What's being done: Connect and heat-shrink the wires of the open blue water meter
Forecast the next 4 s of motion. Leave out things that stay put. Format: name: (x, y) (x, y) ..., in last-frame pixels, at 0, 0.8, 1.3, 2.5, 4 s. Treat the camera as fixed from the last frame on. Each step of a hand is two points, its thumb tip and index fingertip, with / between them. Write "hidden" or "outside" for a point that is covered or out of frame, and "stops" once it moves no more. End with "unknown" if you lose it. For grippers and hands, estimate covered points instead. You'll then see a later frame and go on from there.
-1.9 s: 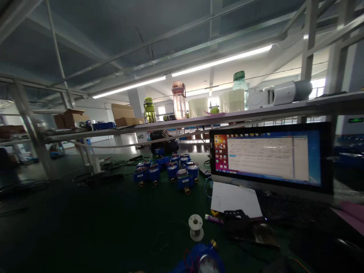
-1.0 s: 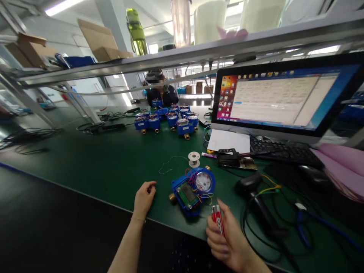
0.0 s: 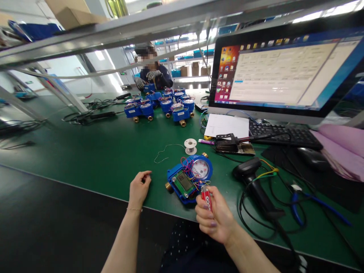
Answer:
red lighter: (206, 199) (214, 207) (219, 183) (208, 197) (215, 168)
left hand: (149, 176)/(151, 173) (146, 173)/(147, 170) (196, 184)/(194, 182) (183, 173)/(186, 157) (156, 167)/(154, 161)
right hand: (204, 187)/(208, 207) (219, 185)/(212, 211) (205, 184)/(204, 182) (198, 196)/(195, 191) (194, 198)/(212, 172)

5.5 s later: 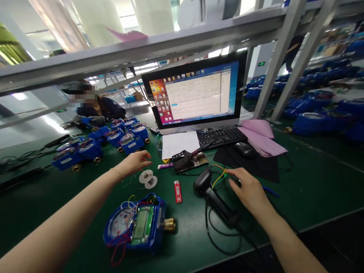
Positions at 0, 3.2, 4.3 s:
yellow and green test leads: (221, 177) outside (126, 269)
left hand: (155, 164)/(150, 161) (127, 248)/(129, 248) (130, 246)/(130, 245)

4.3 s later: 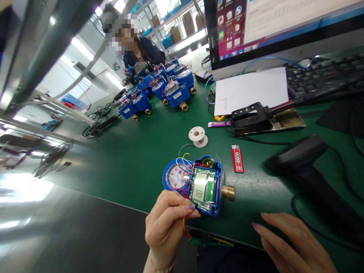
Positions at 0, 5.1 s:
right hand: (271, 236)/(257, 230) outside

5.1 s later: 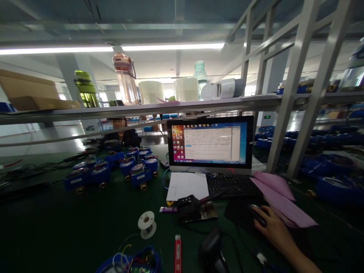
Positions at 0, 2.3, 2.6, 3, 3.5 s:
black barcode scanner: (214, 254) (214, 254) (218, 271) outside outside
black computer mouse: (257, 214) (255, 218) (255, 224) stops
right hand: (257, 219)/(253, 209) (255, 217)/(254, 206) outside/(223, 259) outside outside

